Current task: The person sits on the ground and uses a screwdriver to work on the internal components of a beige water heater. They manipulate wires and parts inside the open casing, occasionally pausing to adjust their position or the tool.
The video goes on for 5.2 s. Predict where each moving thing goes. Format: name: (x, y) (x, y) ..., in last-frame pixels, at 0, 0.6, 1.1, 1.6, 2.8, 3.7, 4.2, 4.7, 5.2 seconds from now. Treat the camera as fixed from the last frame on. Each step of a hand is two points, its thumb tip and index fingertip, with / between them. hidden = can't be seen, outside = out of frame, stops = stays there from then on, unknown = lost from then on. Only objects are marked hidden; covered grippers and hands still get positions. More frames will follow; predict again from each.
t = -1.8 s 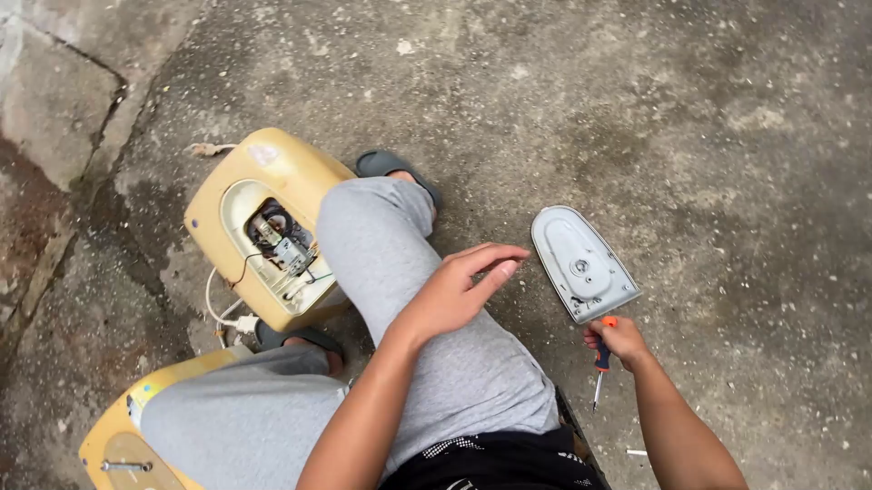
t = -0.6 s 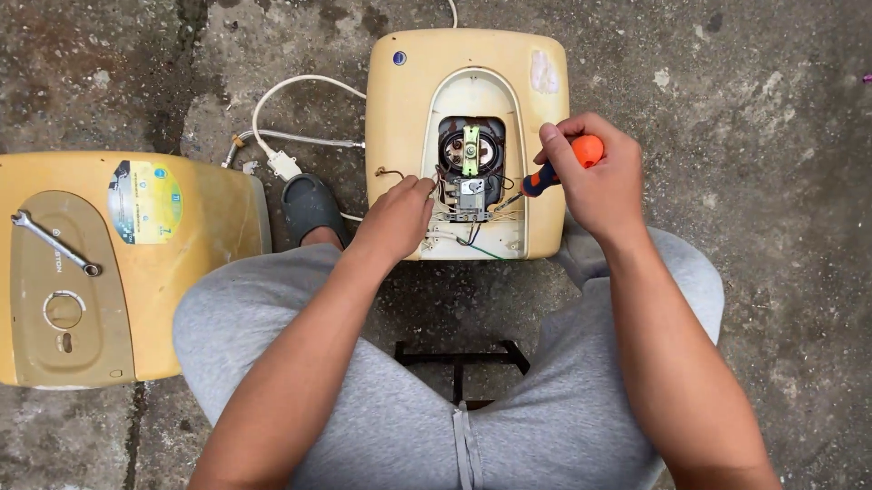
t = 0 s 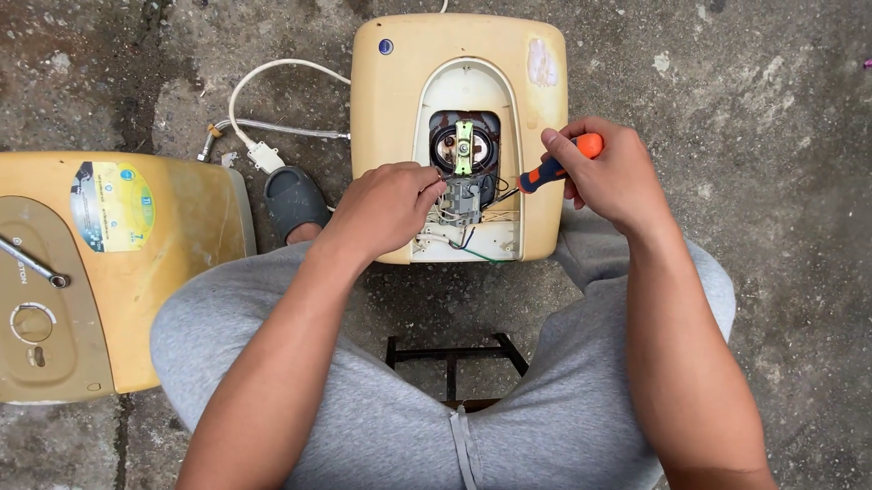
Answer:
orange and blue screwdriver: (545, 171) (577, 131) (571, 166) (516, 231) (551, 240) outside (685, 394) (603, 345) outside
grey metal thermostat with wires: (462, 199) (467, 191) (477, 202) (463, 201) (493, 187) (646, 337) (697, 387) (620, 323) (676, 419)
left hand: (434, 182)/(425, 207) (422, 197)/(422, 178) (453, 210)/(446, 217) (416, 205)/(406, 222) (415, 170)/(411, 181) (412, 296)/(410, 276) (368, 276)/(379, 269) (251, 329)/(270, 318) (337, 257)/(356, 251)
right hand: (548, 136)/(552, 150) (592, 99)/(598, 98) (581, 98)/(588, 112) (499, 177)/(502, 159) (549, 189)/(548, 195) outside (723, 377)/(719, 374) (636, 333)/(634, 339) outside

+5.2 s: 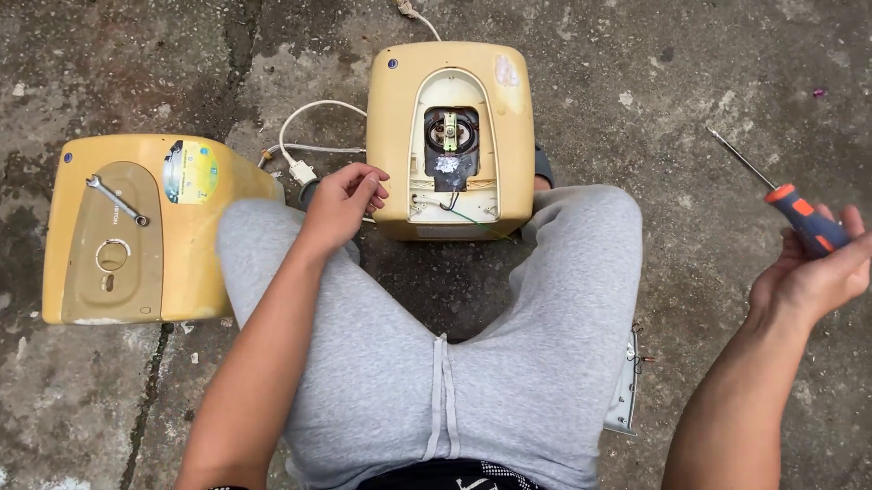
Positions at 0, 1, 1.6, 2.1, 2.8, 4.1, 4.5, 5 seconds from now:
orange and blue screwdriver: (793, 207) (507, 201) (514, 212) (511, 201) (516, 154) (527, 112) (546, 131) (561, 135)
left hand: (372, 178)/(385, 179) (421, 242)/(425, 246) (431, 245)/(434, 250) (433, 251)/(435, 255) (460, 232)/(454, 219) (464, 233)/(466, 227) (469, 230)/(471, 226) (473, 241)/(476, 239)
right hand: outside/(857, 211) (504, 196)/(511, 184) (519, 192)/(526, 196) (509, 194)/(515, 184) (526, 139)/(532, 134) (557, 92)/(560, 89) (580, 109)/(586, 108) (600, 110)/(602, 115)

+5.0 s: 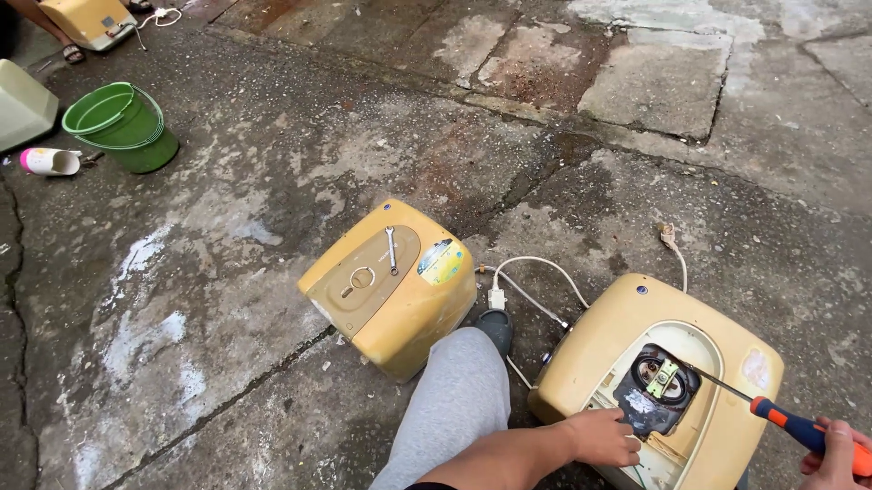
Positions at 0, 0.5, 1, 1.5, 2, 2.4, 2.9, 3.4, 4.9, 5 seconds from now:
orange and blue screwdriver: (777, 415) (830, 388) (851, 469) (862, 449) (826, 408) (757, 401) (752, 392) (752, 394) (730, 388) (731, 389)
silver combination wrench: (392, 250) (392, 250) (411, 254) (443, 235) (691, 367) (655, 373) (671, 367) (657, 368) (648, 363) (648, 363)
left hand: (618, 454)/(621, 453) (636, 336)/(640, 332) (419, 271)/(408, 269) (434, 246)/(438, 254) (649, 370)/(658, 377) (651, 379)/(642, 388) (661, 368)/(649, 371) (647, 368)/(634, 370) stops
right hand: (846, 424)/(845, 429) outside/(855, 395) outside/(822, 467) outside/(852, 451) (821, 415)/(819, 395) (743, 411)/(747, 387) (744, 401)/(746, 378) (743, 403)/(748, 380) (722, 398)/(725, 373) (720, 398)/(728, 375)

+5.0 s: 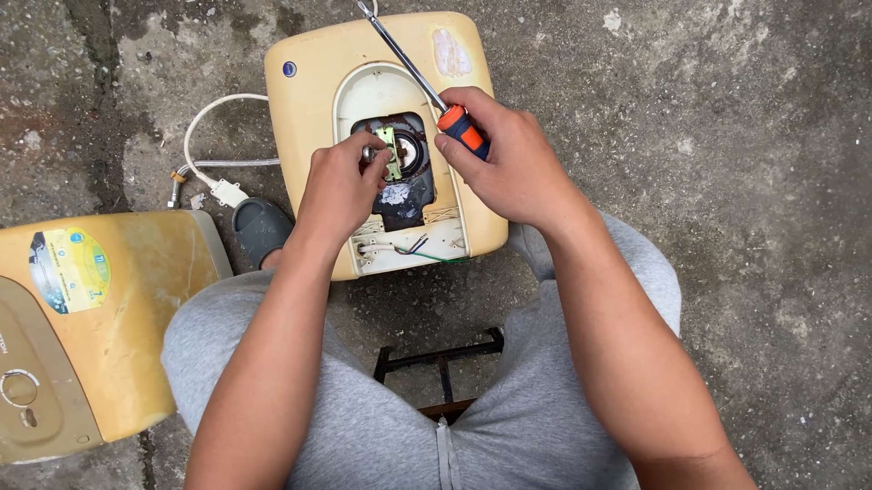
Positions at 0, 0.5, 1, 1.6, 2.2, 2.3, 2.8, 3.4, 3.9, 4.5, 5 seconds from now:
orange and blue screwdriver: (454, 121) (450, 121) (445, 122) (440, 125) (489, 177) (487, 183) (461, 168) (452, 146) (418, 136) (413, 109) (407, 109)
silver combination wrench: (372, 155) (354, 145) (360, 149) (361, 155) (371, 156) (375, 158) (376, 156) (406, 163) (380, 159) (372, 152) (369, 151)
left hand: (385, 158)/(385, 156) (369, 146)/(370, 153) (375, 148)/(373, 152) (372, 154)/(371, 159) (380, 161)/(378, 156) (382, 164)/(379, 156) (391, 168)/(390, 151) (398, 177)/(404, 166) (392, 165)/(376, 167) (388, 158)/(375, 153) (383, 157)/(371, 153)
right hand: (449, 145)/(443, 103) (444, 143)/(439, 105) (441, 146)/(435, 106) (438, 149)/(430, 110) (499, 197)/(477, 176) (494, 206)/(471, 179) (473, 185)/(448, 160) (457, 154)/(441, 157) (419, 147)/(393, 145) (428, 41)/(412, 58) (404, 56)/(407, 59)

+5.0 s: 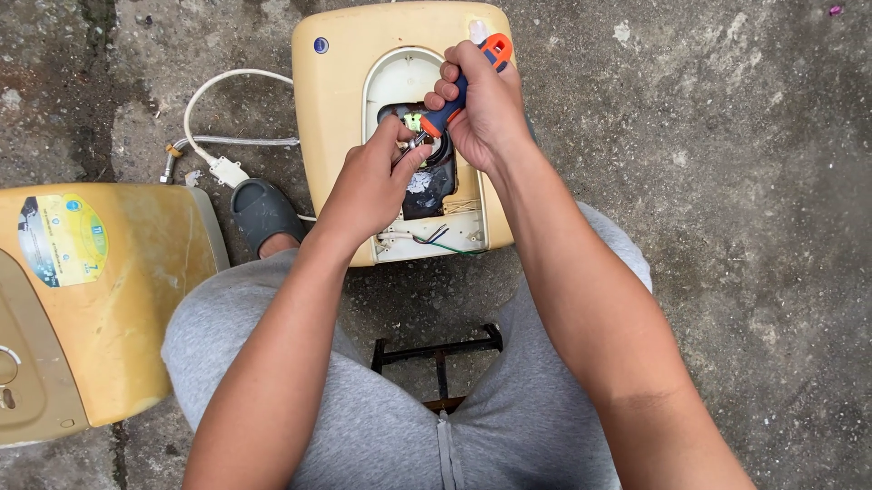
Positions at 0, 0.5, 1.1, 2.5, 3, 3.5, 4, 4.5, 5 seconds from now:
orange and blue screwdriver: (450, 106) (455, 95) (457, 92) (411, 82) (425, 75) (422, 81) (464, 88) (465, 92) (464, 96)
silver combination wrench: (409, 146) (417, 138) (424, 136) (407, 141) (404, 132) (398, 126) hidden hidden hidden
left hand: (423, 152)/(409, 148) (431, 144)/(419, 142) (437, 145)/(423, 145) (421, 144)/(407, 143) (416, 138)/(402, 134) (410, 133)/(397, 128) (418, 117)/(420, 100) (417, 117)/(418, 106) (412, 121)/(415, 112)
right hand: (453, 53)/(455, 56) (460, 45)/(464, 44) (455, 46)/(456, 48) (381, 40)/(386, 48) (410, 16)/(408, 25) (420, 16)/(417, 26) (498, 34)/(491, 41) (504, 45)/(497, 55) (501, 53)/(499, 57)

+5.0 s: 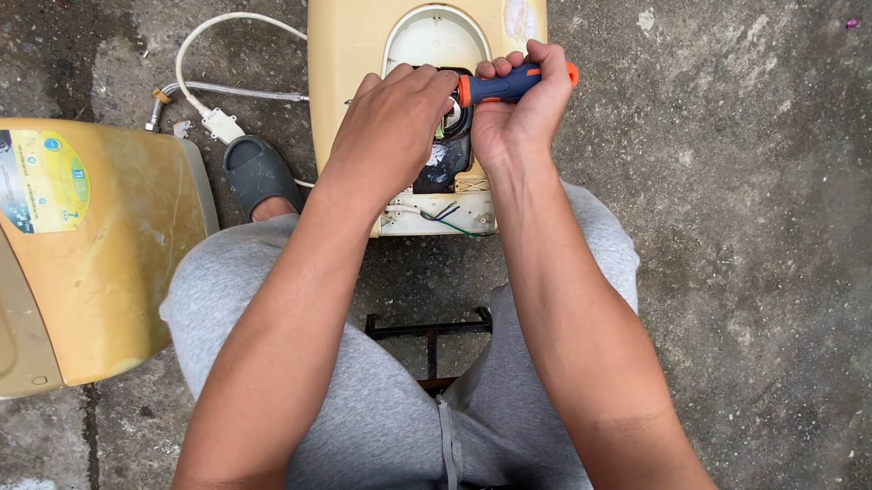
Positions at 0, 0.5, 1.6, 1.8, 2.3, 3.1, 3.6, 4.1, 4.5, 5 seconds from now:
orange and blue screwdriver: (493, 87) (491, 90) (490, 85) (489, 87) (486, 89) (491, 93) (496, 109) (470, 96) stops
left hand: (440, 109)/(444, 99) (441, 108)/(442, 102) (450, 119)/(451, 110) (449, 119)/(452, 104) (448, 121)/(451, 112) (450, 115)/(446, 115) (456, 129)/(453, 122) (430, 119)/(429, 110) stops
right hand: (538, 45)/(533, 49) (536, 49)/(530, 52) (524, 32)/(522, 39) (521, 32)/(517, 36) (525, 37)/(520, 40) (540, 43)/(533, 49) (546, 70)/(544, 75) (518, 56)/(513, 60) stops

